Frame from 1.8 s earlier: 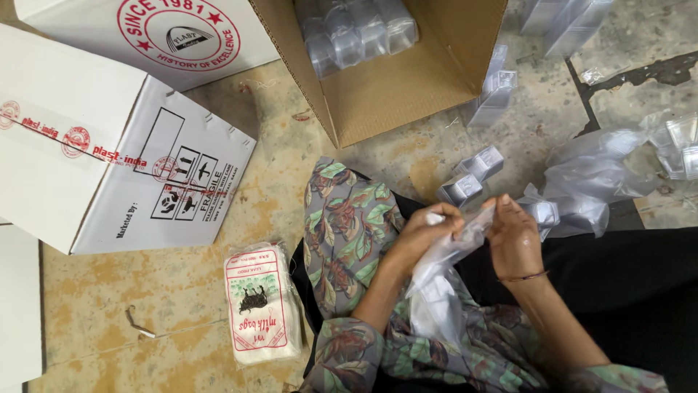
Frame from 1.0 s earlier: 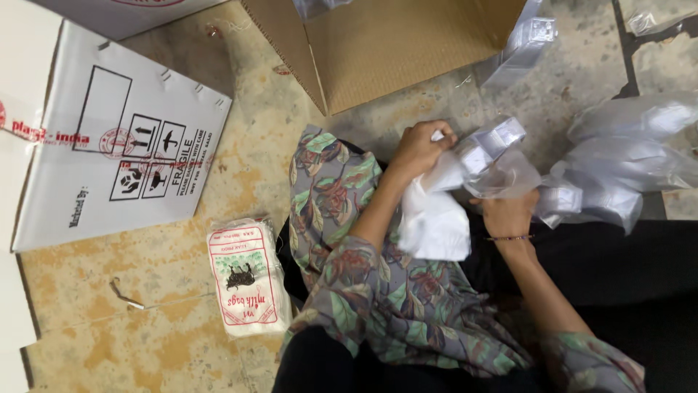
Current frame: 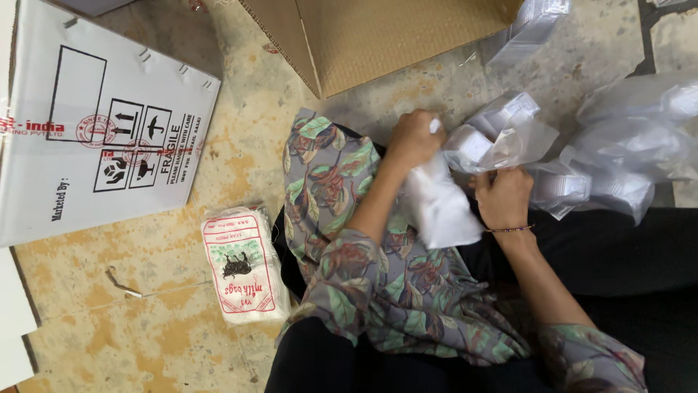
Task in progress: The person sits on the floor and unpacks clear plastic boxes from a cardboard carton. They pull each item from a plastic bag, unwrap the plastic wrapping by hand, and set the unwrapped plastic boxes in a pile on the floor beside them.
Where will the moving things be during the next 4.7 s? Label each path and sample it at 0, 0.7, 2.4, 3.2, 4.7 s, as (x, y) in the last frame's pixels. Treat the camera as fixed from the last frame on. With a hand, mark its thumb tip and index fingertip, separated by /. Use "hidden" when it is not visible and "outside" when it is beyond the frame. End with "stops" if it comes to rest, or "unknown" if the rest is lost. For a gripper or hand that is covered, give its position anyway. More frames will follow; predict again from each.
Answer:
bunch of thin plastic bags: (442, 205) (447, 206) (444, 237) (437, 197) (428, 202)
clear plastic bag: (513, 147) (485, 154) (492, 207) stops
stack of clear plastic boxes: (467, 147) (462, 156) (493, 208) stops
stack of clear plastic boxes: (508, 112) (508, 112) (481, 142) (474, 119) (474, 119)
left hand: (445, 134)/(442, 126) (434, 141)/(431, 131) (455, 176)/(459, 139) (429, 128)/(441, 109) (420, 142)/(446, 139)
right hand: (481, 169)/(477, 176) (474, 174)/(477, 169) (672, 27)/(669, 12) (637, 64)/(647, 42) (493, 159)/(491, 156)

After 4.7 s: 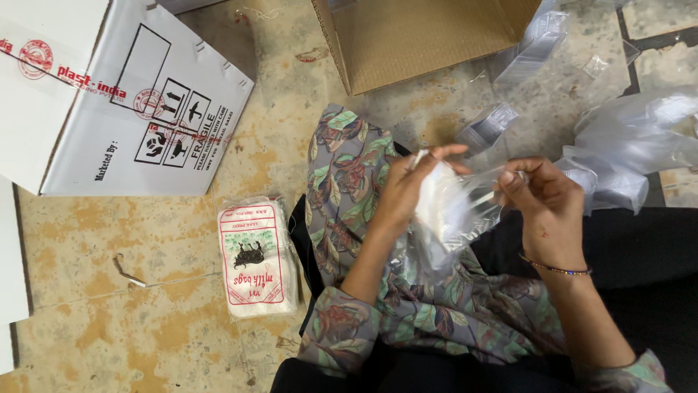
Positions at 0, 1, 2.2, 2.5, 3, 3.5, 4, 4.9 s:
bunch of thin plastic bags: (442, 213) (451, 225) (447, 242) (448, 242) (448, 242) (456, 261) (455, 206) (464, 219)
stack of clear plastic boxes: (487, 127) (487, 127) (487, 127) (487, 127) (487, 127) (487, 127) (487, 127) (499, 150)
clear plastic bag: (482, 202) (476, 195) (487, 201) (488, 198) (483, 201) (489, 184) (507, 138) (498, 157)
left hand: (436, 155)/(460, 155) (463, 176)/(463, 172) (466, 192)/(465, 190) (468, 196)/(474, 187) (468, 192)/(475, 182) (450, 181)/(456, 181) (466, 139)/(471, 142) (459, 171)/(474, 131)
right hand: (505, 175)/(503, 172) (500, 177)/(493, 173) (498, 191)/(494, 185) (490, 186)/(488, 189) (489, 184)/(480, 180) (538, 163)/(519, 171) (535, 114)/(529, 116) (537, 141)/(519, 127)

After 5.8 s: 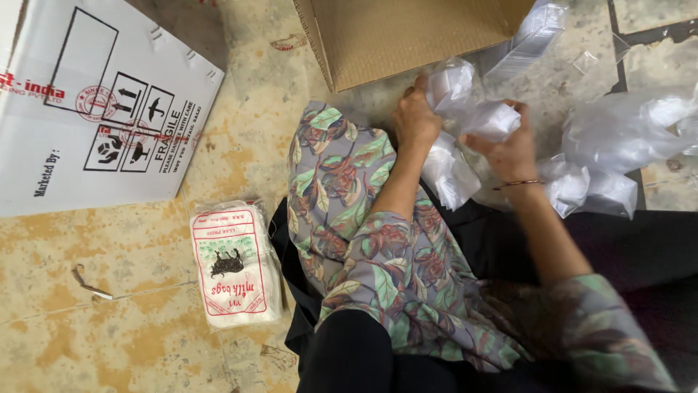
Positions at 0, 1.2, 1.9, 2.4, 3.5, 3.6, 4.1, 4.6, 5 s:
bunch of thin plastic bags: (447, 172) (464, 175) (472, 164) (498, 155) (487, 146) (487, 147) (480, 176) (496, 232) (481, 204)
clear plastic bag: (489, 120) (516, 93) outside outside outside outside hidden hidden hidden
stack of clear plastic boxes: (489, 120) (516, 93) outside outside outside outside hidden hidden hidden
stack of clear plastic boxes: (450, 87) (498, 80) outside outside outside outside hidden hidden hidden
clear plastic bag: (450, 87) (501, 78) outside outside outside outside hidden hidden hidden
bagged stack of clear boxes: (564, 183) (564, 183) (564, 183) hidden hidden hidden hidden (557, 191) (523, 153)
bagged stack of clear boxes: (609, 193) (609, 193) (609, 193) (609, 193) (609, 193) (609, 193) (609, 193) (609, 193) (582, 190)
left hand: (427, 110)/(425, 77) (451, 111)/(463, 90) (484, 97)/(474, 38) (497, 87)/(476, 58) (456, 74)/(457, 76) (456, 82)/(457, 82) (464, 97)/(462, 111) (536, 212)/(547, 160) (505, 166)/(509, 131)
right hand: (461, 138)/(498, 105) (461, 138)/(464, 116) (513, 42)/(502, 51) outside outside outside (466, 23)/outside (668, 179)/(667, 175) (588, 190)/(616, 183)

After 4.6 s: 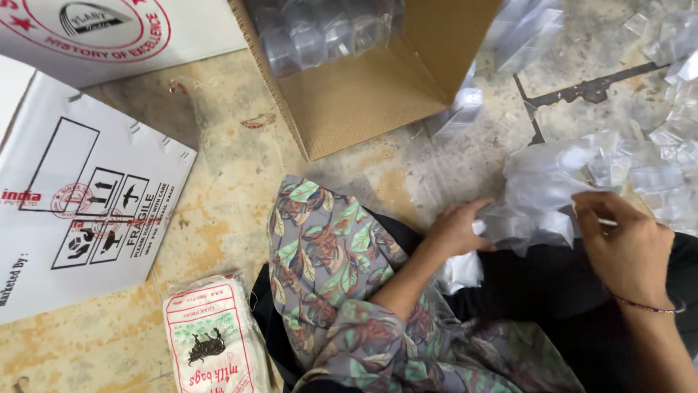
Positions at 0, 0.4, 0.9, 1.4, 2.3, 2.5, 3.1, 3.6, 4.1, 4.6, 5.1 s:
bunch of thin plastic bags: (460, 269) (443, 244) (415, 218) (425, 215) (425, 207) (422, 197) (432, 200) (431, 220) (448, 233) (437, 236) (438, 231)
bagged stack of clear boxes: (504, 226) (469, 196) (423, 161) (439, 157) (437, 138) (394, 93) hidden hidden hidden hidden hidden
bagged stack of clear boxes: (551, 227) (520, 225) (461, 202) (504, 176) (449, 134) (399, 85) hidden hidden hidden hidden hidden
bagged stack of clear boxes: (542, 188) (542, 188) (542, 188) (542, 188) (542, 188) (542, 188) (542, 188) (542, 188) (544, 184) (460, 197) (458, 184)
bagged stack of clear boxes: (551, 162) (551, 162) (551, 162) (551, 162) (551, 162) (551, 162) (551, 162) (551, 162) (551, 162) (551, 162) (511, 159)
left hand: (491, 246)/(491, 199) (457, 207)/(455, 177) (411, 179)/(403, 148) (419, 177)/(420, 151) (418, 172)/(415, 156) (396, 148)/(385, 129) (382, 162)/(376, 137) (410, 170)/(413, 152) (461, 192)/(453, 170) (443, 204)/(443, 168) (442, 186)/(439, 158)
right hand: (583, 208)/(582, 204) (528, 222)/(549, 213) (435, 226)/(442, 209) (475, 197)/(481, 183) (423, 177)/(436, 161) (415, 150)/(434, 115) (365, 47)/(365, 30) (407, 71)/(405, 70) (567, 177)/(601, 173) (480, 190)/(489, 172) (503, 174)/(510, 162)

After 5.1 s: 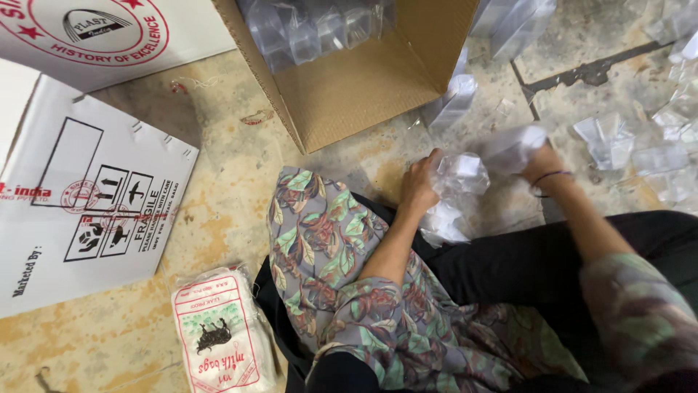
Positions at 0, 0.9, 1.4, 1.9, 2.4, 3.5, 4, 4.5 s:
bunch of thin plastic bags: (442, 223) (441, 216) (426, 209) (435, 195) (441, 209) (419, 250) (420, 248) (408, 248)
bagged stack of clear boxes: (460, 175) (465, 163) (425, 97) (338, 49) hidden hidden hidden hidden
bagged stack of clear boxes: (513, 147) (481, 155) (428, 83) (338, 40) hidden hidden hidden hidden
stack of clear plastic boxes: (521, 24) (521, 24) (521, 24) hidden hidden (519, 57) (485, 100) (500, 128)
stack of clear plastic boxes: hidden hidden hidden hidden hidden (506, 28) (465, 80) (471, 108)
stack of clear plastic boxes: hidden hidden hidden hidden hidden (484, 31) (465, 87) (446, 142)
left hand: (444, 178)/(441, 150) (441, 177)/(435, 156) (415, 163)/(410, 146) (403, 148)/(398, 121) (416, 163)/(418, 138) (423, 204)/(393, 165) (422, 201)/(393, 160) (395, 196)/(395, 177)
right hand: (506, 164)/(514, 151) (443, 196)/(444, 182) (428, 169)/(439, 143) (378, 61)/(373, 41) unknown

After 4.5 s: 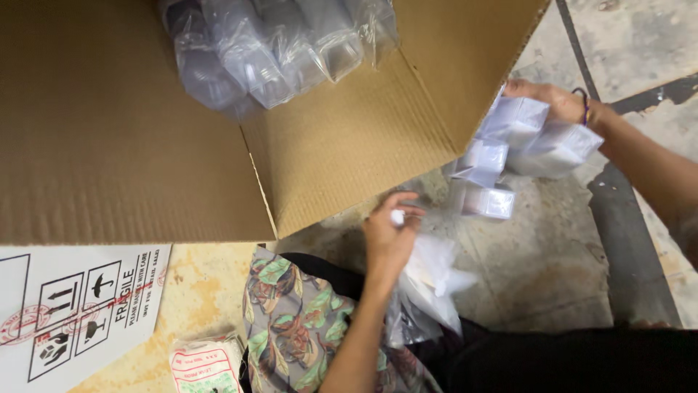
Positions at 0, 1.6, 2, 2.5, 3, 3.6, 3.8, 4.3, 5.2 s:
bunch of thin plastic bags: (428, 284) (408, 309) (410, 281) (394, 269) (409, 308) (467, 348) (473, 335) (468, 324) (466, 361)
stack of clear plastic boxes: (483, 201) (428, 256) (430, 230) (430, 230) hidden hidden hidden hidden hidden
stack of clear plastic boxes: (556, 150) (528, 268) stops
stack of clear plastic boxes: (515, 120) (491, 243) stops
stack of clear plastic boxes: (480, 159) (435, 223) stops
stack of clear plastic boxes: hidden hidden (483, 155) (470, 178) stops
clear plastic bag: hidden hidden hidden hidden hidden hidden (505, 292) (507, 270) (520, 279)
left hand: (414, 219)/(415, 196) (410, 234)/(420, 215) (410, 214)/(417, 196) (385, 199)/(391, 179) (403, 233)/(416, 214) (483, 327)/(483, 251) (469, 312)/(493, 261) (483, 281)/(497, 266) (473, 283)/(474, 268)
right hand: (509, 100)/(484, 93) (533, 90)/(553, 67) (486, 168)/(489, 122) (587, 160)/(592, 113) (618, 122)/(623, 137) (492, 300)/(494, 282) (514, 284)/(514, 278) (512, 288)/(505, 274) (583, 287)/(558, 282)

